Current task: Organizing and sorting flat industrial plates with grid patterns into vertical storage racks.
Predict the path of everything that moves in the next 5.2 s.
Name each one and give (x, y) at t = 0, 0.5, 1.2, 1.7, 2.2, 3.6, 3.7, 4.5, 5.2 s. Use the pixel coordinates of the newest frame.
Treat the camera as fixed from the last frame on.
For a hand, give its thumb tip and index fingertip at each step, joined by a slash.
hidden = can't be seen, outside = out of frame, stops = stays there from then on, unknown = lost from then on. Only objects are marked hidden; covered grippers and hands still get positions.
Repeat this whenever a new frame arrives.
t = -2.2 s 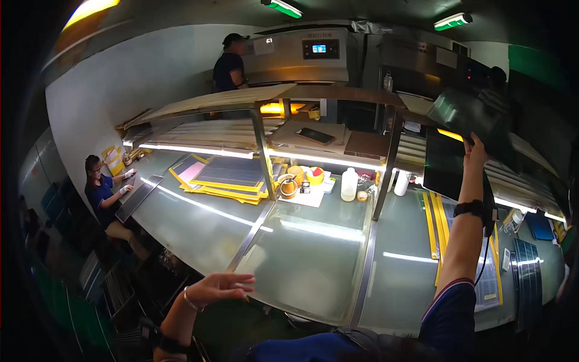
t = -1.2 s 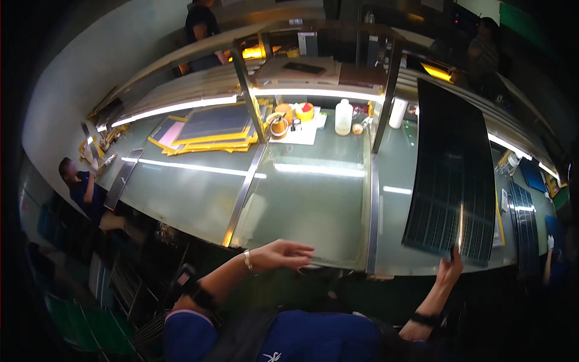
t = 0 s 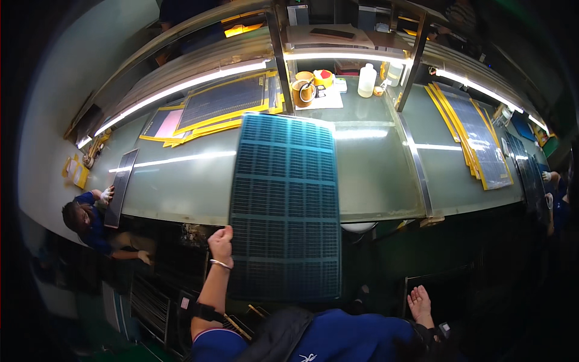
blue plate: (286, 204) (240, 194) (228, 179) hidden hidden (243, 195) (244, 194) (233, 189) (240, 189)
blue plate: hidden hidden hidden hidden hidden (375, 178) (373, 179) (379, 182) (401, 180)
transparent film with black grid pattern: (286, 204) (240, 194) (228, 179) hidden hidden (243, 195) (244, 194) (232, 189) (240, 189)
left hand: (229, 226)/(234, 232) (192, 201)/(188, 202) (297, 279)/(288, 282) (317, 289)/(301, 291) (321, 314)/(306, 314) (280, 265)/(286, 267) (281, 264)/(287, 266) (260, 265)/(263, 271) (288, 239)/(286, 238)
right hand: (421, 289)/(421, 285) (416, 311)/(420, 306) (427, 306)/(429, 305) (438, 303)/(438, 308) (442, 306)/(441, 310) (397, 204)/(399, 198) (394, 205)/(396, 198) (386, 206)/(382, 208) (441, 184)/(443, 181)

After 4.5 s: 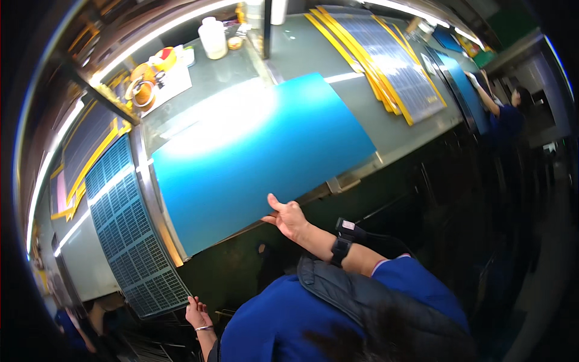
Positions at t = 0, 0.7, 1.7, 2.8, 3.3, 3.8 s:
blue plate: (129, 231) (128, 239) (128, 239) (128, 239) (128, 239) (129, 248)
blue plate: (258, 158) (284, 146) (264, 137) (257, 150) stops
transparent film with black grid pattern: (129, 231) (128, 238) (128, 238) (128, 238) (128, 243) (80, 278)
left hand: (187, 297)/(193, 300) (186, 277)/(185, 276) (205, 293)/(186, 282) (206, 297)/(177, 280) (178, 302)/(176, 300) (158, 257)/(145, 250)
right hand: (271, 194)/(268, 197) (337, 147)/(340, 139) (317, 174)/(301, 169) (168, 239)/(154, 235) (176, 242)/(155, 242) (92, 233)/(86, 231)

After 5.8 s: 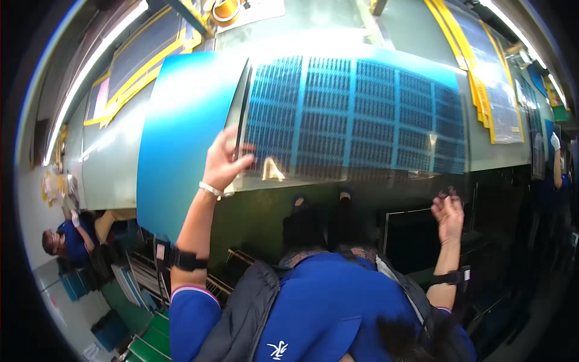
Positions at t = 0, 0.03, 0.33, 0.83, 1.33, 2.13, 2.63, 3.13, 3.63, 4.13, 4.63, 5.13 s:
transparent film with black grid pattern: (353, 122) (354, 121) (355, 107) (357, 110) (361, 113) (358, 112) (354, 117) (352, 114) (357, 120) (359, 117) (363, 131) (363, 131)
left hand: (250, 156)/(249, 142) (255, 143)/(254, 125) (249, 150)/(259, 129) (253, 159)/(260, 132) (252, 153)/(261, 124) (240, 163)/(248, 135) (243, 165)/(250, 137) (286, 106)/(280, 87) (260, 58)/(254, 52) (262, 56)/(254, 46) (272, 93)/(257, 77) (282, 212)/(281, 180)
right hand: (447, 198)/(444, 193) (452, 191)/(450, 186) (462, 168)/(463, 166) (461, 171)/(462, 170) (467, 171)/(470, 155) (452, 86)/(450, 76) (451, 85)/(448, 79) (447, 84)/(452, 75) (445, 140)/(459, 114) (449, 178)/(467, 145) (409, 136)/(407, 107) (458, 173)/(470, 162)

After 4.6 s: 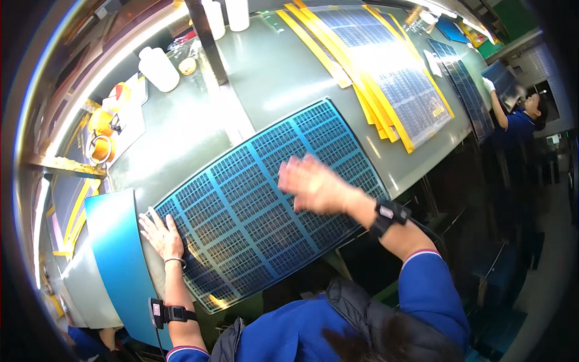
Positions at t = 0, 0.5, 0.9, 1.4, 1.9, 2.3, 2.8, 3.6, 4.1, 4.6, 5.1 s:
blue plate: (122, 262) (122, 262) (122, 262) (122, 262) (132, 273) (134, 361) (202, 325) (227, 296) (409, 326) (442, 299) (429, 270)
blue plate: (267, 199) (267, 199) (254, 214) (221, 181) (274, 181) stops
transparent film with black grid pattern: hidden hidden hidden hidden hidden hidden (201, 324) (191, 311) (226, 228) (213, 186) (193, 209)
left hand: (166, 217)/(148, 208) (225, 312)/(207, 292) (197, 318)/(196, 311) (180, 270)/(172, 270) (161, 335)/(158, 332) outside outside/(244, 345) (198, 331)/(198, 324) (145, 267)/(148, 264) (139, 237)/(142, 233) (129, 257)/(131, 257)
right hand: (299, 205)/(283, 178) (376, 204)/(388, 184) (308, 260)/(285, 252) (218, 137)/(213, 108) (234, 278)/(225, 270) (209, 353)/(191, 338) (250, 301)/(234, 309) (243, 285)/(237, 273) (438, 343)/(442, 330) (442, 305)/(446, 300) (419, 278)/(424, 275)

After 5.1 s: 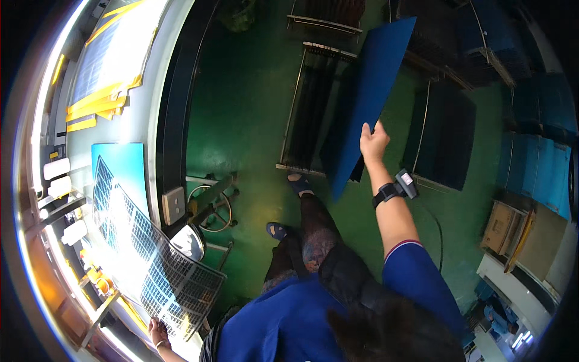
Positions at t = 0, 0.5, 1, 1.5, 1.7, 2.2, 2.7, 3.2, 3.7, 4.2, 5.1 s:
blue plate: (366, 104) (346, 100) (347, 92) (329, 114) hidden hidden hidden hidden hidden hidden hidden
transparent film with black grid pattern: (154, 258) (153, 270) (141, 278) (102, 223) (154, 220) (187, 252) (142, 233) (141, 227) (141, 226) (142, 229) (138, 232)
left hand: (151, 318)/(153, 317) (154, 339)/(155, 329) (146, 342)/(150, 340) (164, 349)/(162, 348) (189, 323)/(182, 312) (217, 313)/(219, 314) (176, 307)/(161, 304) (190, 311)/(164, 304) (190, 311)/(163, 304) (192, 312)/(167, 304) (197, 314)/(171, 303)
right hand: (367, 124)/(371, 114) (340, 126)/(345, 114) (338, 121)/(344, 110) (325, 110)/(338, 102) (253, 130)/(252, 139) (190, 185)/(186, 171) (116, 119)/(114, 113) (122, 104)/(120, 98) (122, 105)/(120, 99) (120, 110)/(118, 104) (103, 139)/(100, 134)

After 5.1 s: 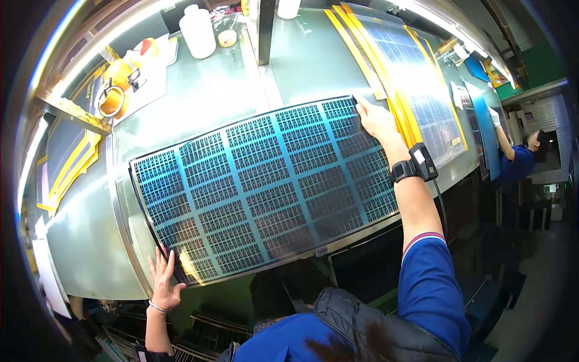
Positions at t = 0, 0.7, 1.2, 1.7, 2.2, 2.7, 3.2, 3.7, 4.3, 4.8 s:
blue plate: (267, 186) (267, 186) (267, 186) (267, 186) (267, 186) (267, 186) (267, 186) (255, 183) (231, 219) (282, 41)
transparent film with black grid pattern: (267, 186) (268, 186) (273, 181) (286, 180) (280, 182) (269, 183) (269, 183) (255, 181) (232, 216) outside
left hand: (182, 288)/(171, 251) (191, 280)/(175, 257) (153, 176)/(145, 166) (144, 178)/(137, 168) (142, 182)/(134, 172) (146, 187)/(125, 180) (210, 301)/(181, 284) (192, 266)/(198, 270) (236, 288)/(234, 276) unknown
right hand: (358, 106)/(356, 94) (356, 112)/(356, 98) (357, 139)/(360, 114) (390, 208)/(392, 178) (393, 210)/(386, 188) (358, 119)/(361, 100) (378, 256)/(379, 222) (371, 210)/(384, 192) (347, 234)/(334, 236) (364, 167)/(373, 158)

